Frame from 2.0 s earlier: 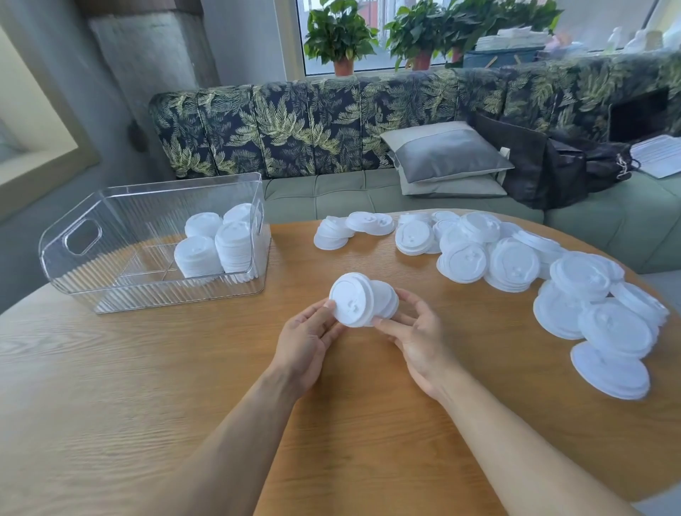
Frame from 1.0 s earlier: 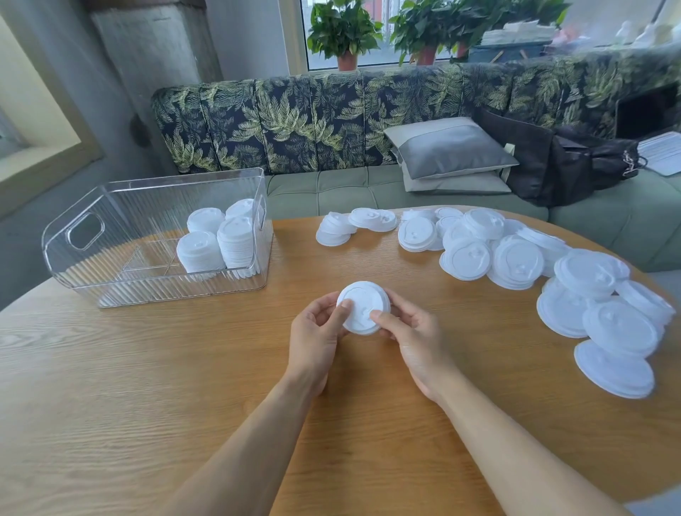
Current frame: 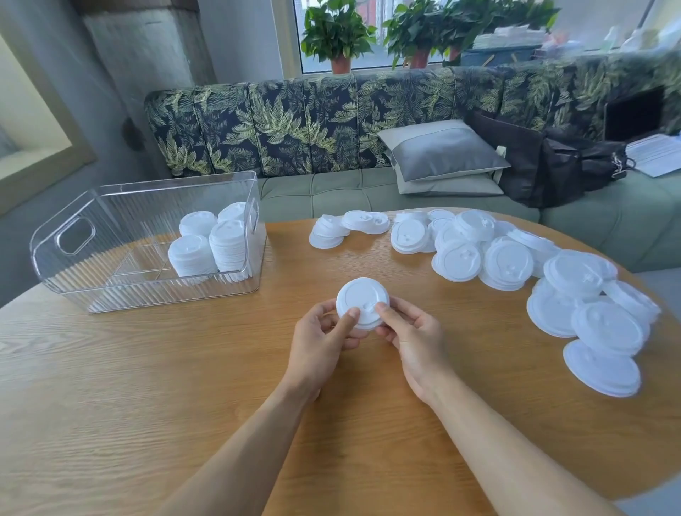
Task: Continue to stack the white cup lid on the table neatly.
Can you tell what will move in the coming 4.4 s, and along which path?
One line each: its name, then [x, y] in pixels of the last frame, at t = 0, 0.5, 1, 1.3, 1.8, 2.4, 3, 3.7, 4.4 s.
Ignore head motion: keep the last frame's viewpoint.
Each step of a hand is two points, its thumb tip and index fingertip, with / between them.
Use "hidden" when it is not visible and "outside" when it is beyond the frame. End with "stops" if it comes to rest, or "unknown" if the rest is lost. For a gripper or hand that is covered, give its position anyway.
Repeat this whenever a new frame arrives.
stack of white cup lids: [363, 303] [388, 295] [405, 294] [401, 291] [364, 291] [360, 302] [353, 301] [366, 317] [382, 308]
white cup lid: [460, 261] [460, 261] [458, 260] [448, 260] [402, 293] [380, 289] hidden hidden hidden
left hand: [357, 307]/[348, 300] [373, 295]/[373, 296] [388, 293]/[388, 295] [385, 292]/[386, 296] [351, 303]/[359, 304] [340, 309]/[347, 309] [333, 305]/[346, 307] [346, 303]/[350, 315] [366, 301]/[366, 314]
right hand: [378, 304]/[377, 297] [467, 282]/[471, 275] [445, 276]/[480, 242] [431, 274]/[464, 250] [401, 295]/[417, 280] [386, 304]/[370, 304] [375, 300]/[353, 306] [378, 298]/[368, 305] [417, 293]/[420, 288]

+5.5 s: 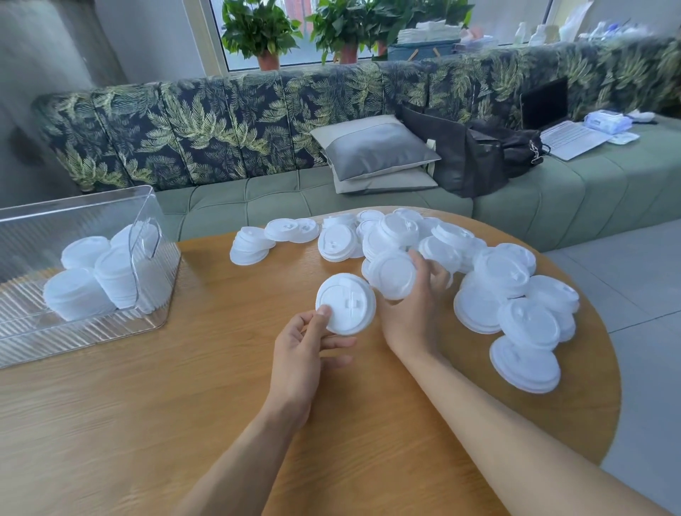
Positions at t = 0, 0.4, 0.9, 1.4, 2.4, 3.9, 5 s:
stack of white cup lids: [346, 303] [283, 316] [274, 335] [283, 339] [286, 351] [472, 344] [262, 345]
white cup lid: [394, 275] [334, 321] [308, 328] [304, 341] hidden hidden hidden
white cup lid: [529, 323] [529, 323] [529, 323] [529, 323] [529, 323] [528, 321] [319, 336]
left hand: [326, 305]/[334, 318] [262, 323]/[279, 325] [246, 342]/[269, 345] [252, 344]/[274, 344] [261, 344]/[269, 347] [457, 339]/[449, 345] [240, 350]/[258, 358]
right hand: [369, 288]/[411, 251] [305, 342]/[349, 291] [303, 355]/[305, 319] [310, 334]/[307, 318] [301, 337]/[294, 329] [505, 332]/[552, 314] [323, 335]/[339, 317]

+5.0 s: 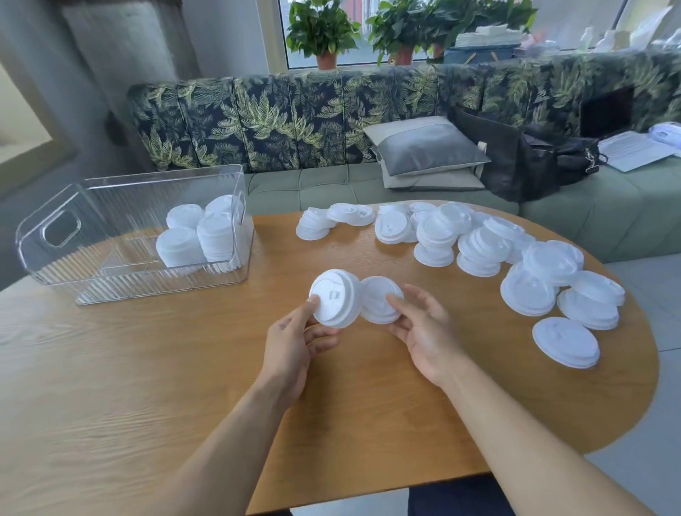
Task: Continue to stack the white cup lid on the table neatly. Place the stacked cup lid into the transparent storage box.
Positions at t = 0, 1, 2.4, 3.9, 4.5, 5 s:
stack of white cup lids: [335, 298] [364, 314] [359, 323] [184, 305] [154, 216] [186, 204]
white cup lid: [380, 299] [381, 322] hidden hidden hidden hidden
left hand: [318, 299]/[331, 309] [340, 305]/[353, 308] [345, 306]/[342, 311] [203, 327]/[167, 270] [170, 237]/[136, 207] [192, 219]/[171, 196]
right hand: [386, 297]/[397, 286] [396, 313]/[385, 298] [372, 313]/[369, 297] [179, 285]/[196, 281] [223, 271]/[225, 289] [243, 283]/[236, 283]

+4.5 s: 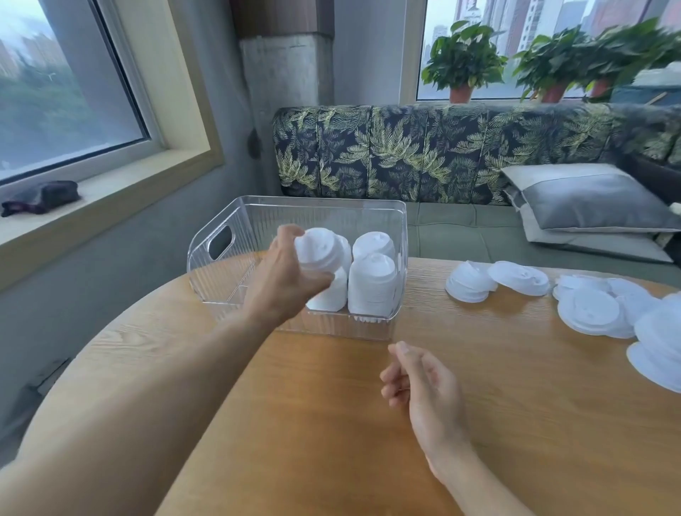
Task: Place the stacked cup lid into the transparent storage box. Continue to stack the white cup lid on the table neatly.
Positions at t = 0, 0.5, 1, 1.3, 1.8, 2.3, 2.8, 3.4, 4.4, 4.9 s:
stack of white cup lids: [318, 251] [336, 236] [332, 241] stops
small stack of white cup lids: [470, 282] [470, 282] [470, 282] [470, 282] [470, 282] [470, 282] [476, 285] [520, 388] [613, 505] [517, 411]
left hand: [329, 276]/[302, 238] [339, 252]/[323, 225] [329, 229]/[324, 218] [384, 251]/[385, 250] [466, 353]/[463, 334] [500, 310]/[452, 264] [491, 297]/[481, 270] [551, 423]/[526, 369] [574, 502]/[562, 464] [514, 428]/[512, 429]
right hand: [399, 341]/[387, 357] [401, 350]/[394, 348] [402, 343]/[395, 342] [411, 348]/[405, 347] [521, 359]/[518, 355] [537, 329]/[536, 321] [546, 324]/[545, 315] [566, 380]/[569, 374] outside/[633, 458] outside/[637, 453]

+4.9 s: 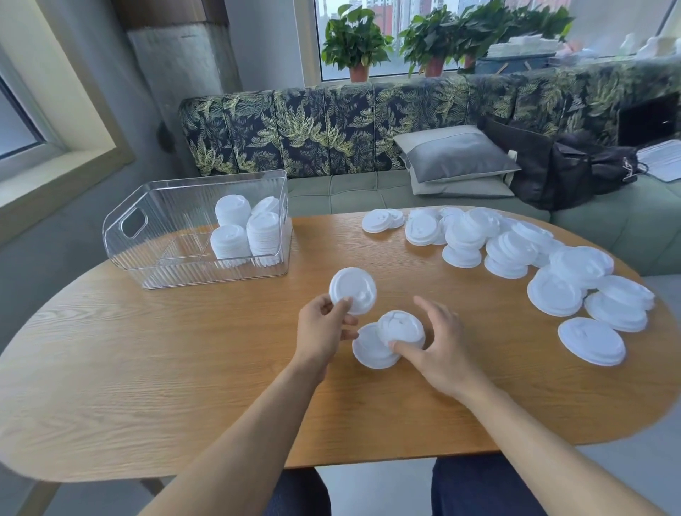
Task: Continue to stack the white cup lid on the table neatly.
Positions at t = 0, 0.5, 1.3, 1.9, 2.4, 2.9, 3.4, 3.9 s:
small stack of white cup lids: [352, 290] [354, 303] [347, 300] [364, 305] [373, 306] [372, 302] [373, 307] [372, 316]
white cup lid: [400, 331] [405, 314] [401, 305] [407, 309] [402, 291] hidden hidden hidden
right hand: [391, 343]/[414, 296] [388, 339]/[414, 295] [404, 317]/[416, 294] [419, 290]/[396, 291] [412, 312]/[399, 301] [395, 317]/[384, 303] [393, 303]/[382, 298] [390, 307]/[381, 308]

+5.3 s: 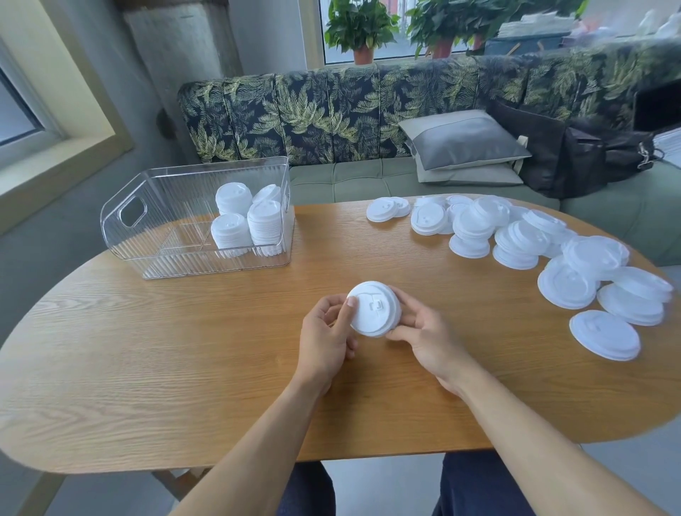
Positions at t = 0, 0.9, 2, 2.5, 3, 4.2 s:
small stack of white cup lids: [373, 309] [378, 314] [385, 303] [361, 251] [351, 208] [353, 247]
white cup lid: [381, 210] [381, 210] [381, 210] [381, 210] [380, 204] [380, 244]
left hand: [353, 296]/[354, 303] [358, 301]/[363, 309] [373, 305]/[373, 307] [349, 256]/[350, 259] [342, 212]/[344, 217] [339, 254]/[345, 256]
right hand: [387, 333]/[383, 288] [388, 304]/[376, 294] [406, 296]/[395, 292] [402, 263]/[399, 250] [377, 216]/[385, 203] [375, 260]/[393, 241]

